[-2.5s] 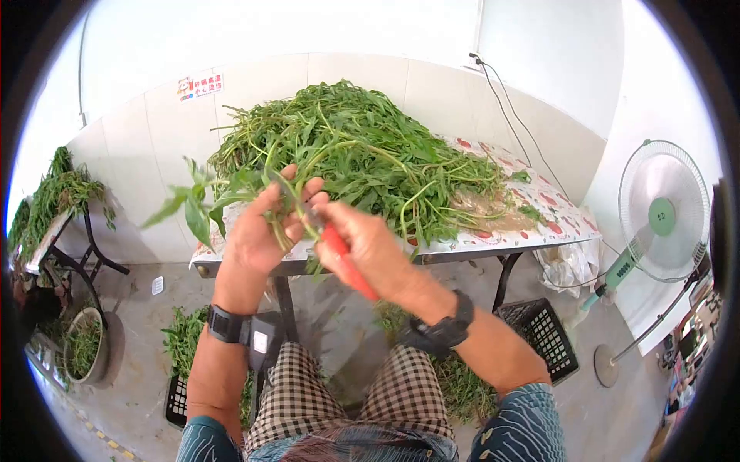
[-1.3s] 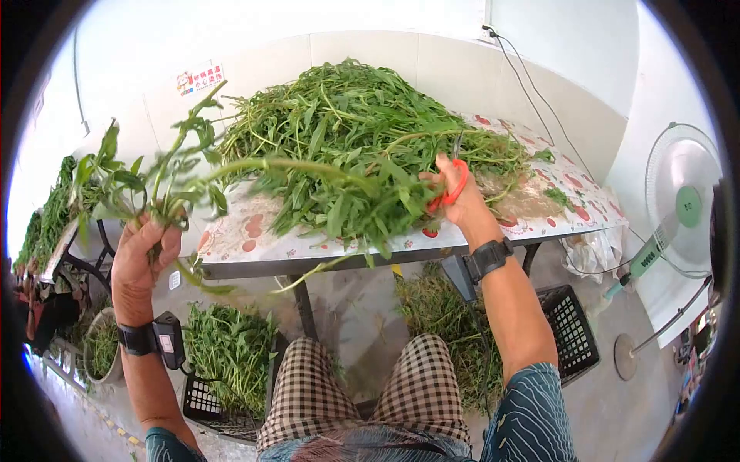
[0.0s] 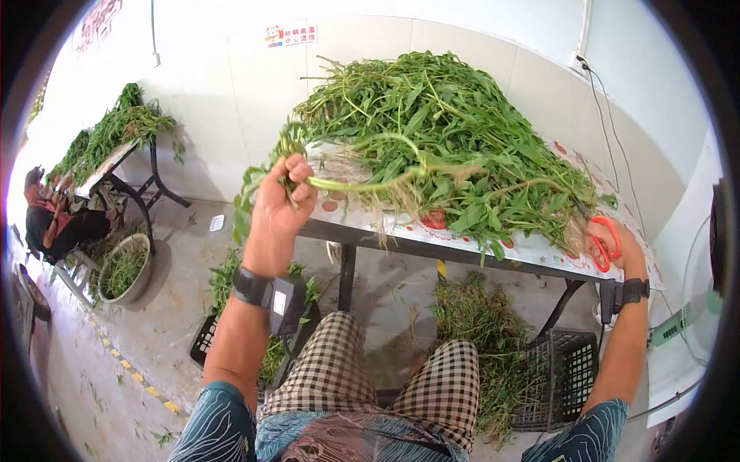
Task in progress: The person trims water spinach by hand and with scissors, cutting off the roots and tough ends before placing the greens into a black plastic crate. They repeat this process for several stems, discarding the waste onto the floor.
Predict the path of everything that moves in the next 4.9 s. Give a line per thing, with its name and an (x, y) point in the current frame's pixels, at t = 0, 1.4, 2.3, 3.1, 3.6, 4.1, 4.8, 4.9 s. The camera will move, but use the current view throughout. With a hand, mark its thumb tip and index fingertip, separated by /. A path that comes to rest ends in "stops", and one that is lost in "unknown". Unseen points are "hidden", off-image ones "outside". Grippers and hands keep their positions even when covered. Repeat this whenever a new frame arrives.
red-handled scissors: (599, 233) (483, 293) (514, 292) (521, 300) (552, 306) (490, 319) (531, 298) (526, 299)
bunch of water spinach shoots: (277, 164) (331, 207) (305, 211) (308, 193) (287, 229) (309, 230) (340, 226) (341, 221)
long rooted water spinach stem: (387, 182) (408, 289) (411, 296) (423, 290) (430, 292) (420, 303) (434, 305) (435, 309)
left hand: (285, 155)/(285, 164) (344, 214)/(361, 212) (332, 224)/(341, 216) (342, 213)/(349, 199) (327, 230)/(338, 225) (347, 243)/(360, 232) (382, 259)/(389, 257) (374, 252)/(380, 254)
right hand: (589, 227)/(592, 235) (464, 295)/(471, 275) (524, 288)/(508, 266) (536, 291)/(524, 268) (572, 300)/(566, 272) (473, 313)/(484, 286) (534, 293)/(525, 265) (530, 285)/(515, 266)

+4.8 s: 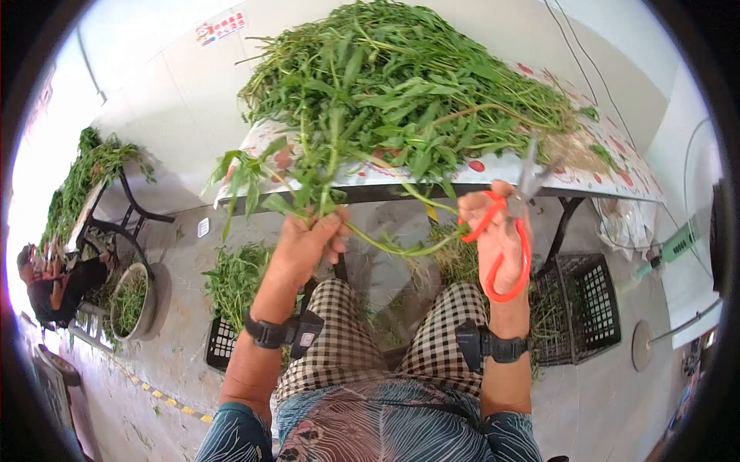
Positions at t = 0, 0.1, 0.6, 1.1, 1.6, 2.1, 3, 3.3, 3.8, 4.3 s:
red-handled scissors: (511, 222) (505, 223) (512, 259) (466, 265) (456, 232) (449, 237) (441, 222) (438, 221) (417, 288) (395, 270)
bunch of water spinach shoots: (283, 191) (283, 186) (279, 181) (284, 181) (265, 184) (234, 202) (250, 196) (262, 200) stops
long rooted water spinach stem: (399, 251) (402, 254) (396, 235) (399, 222) (383, 222) (376, 226) (362, 225) (370, 222) (389, 212) (392, 215)
left hand: (335, 213)/(344, 210) (325, 208)/(334, 209) (315, 192)/(326, 191) (324, 193)/(336, 194) (298, 187)/(311, 180) (268, 188)/(280, 185) (290, 192)/(304, 184) (308, 202)/(327, 199) stops
right hand: (512, 214)/(496, 185) (505, 205)/(484, 189) (499, 250)/(500, 235) (454, 251)/(454, 242) (436, 217)/(450, 208) (431, 225)/(446, 214) (419, 212)/(432, 201) (417, 208)/(426, 195) (441, 285)/(391, 271) (409, 255)/(368, 258)

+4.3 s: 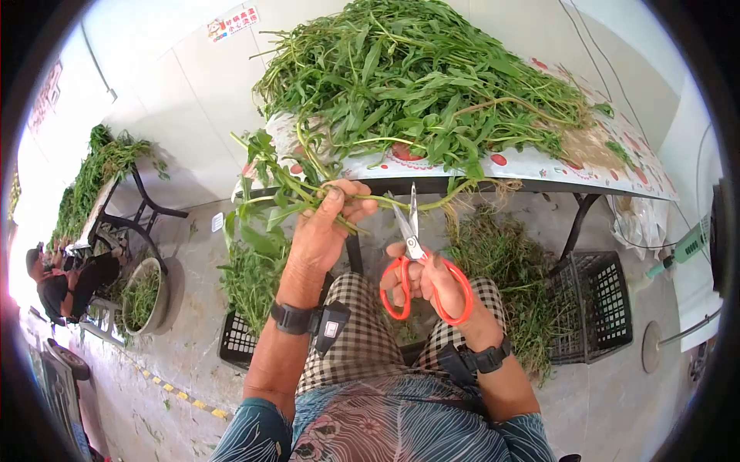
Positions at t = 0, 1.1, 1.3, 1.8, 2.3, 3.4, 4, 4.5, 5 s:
red-handled scissors: (419, 263) (478, 197) (474, 196) (461, 211) (464, 224) (451, 214) (416, 240) (382, 274) (479, 238)
bunch of water spinach shoots: (289, 194) (294, 184) (296, 183) (313, 169) (305, 170) (265, 160) (227, 251) (288, 238) (267, 239)
long rooted water spinach stem: (416, 208) (418, 220) (418, 222) (417, 238) (415, 236) (319, 241) (315, 247) (352, 225) (455, 228)
left hand: (335, 190)/(351, 188) (325, 176)/(342, 196) (330, 178)/(351, 177) (352, 156)/(373, 150) (340, 155)/(356, 155) (289, 151)/(304, 146) (260, 234)/(272, 245) (329, 240)/(349, 240) (294, 233)/(307, 232)
right hand: (434, 248)/(391, 252) (463, 196)/(480, 173) (460, 196)/(474, 174) (448, 213)/(458, 184) (450, 229)/(449, 198) (435, 215)/(435, 198) (392, 246)/(397, 223) (362, 279)/(370, 245) (466, 225)/(462, 210)

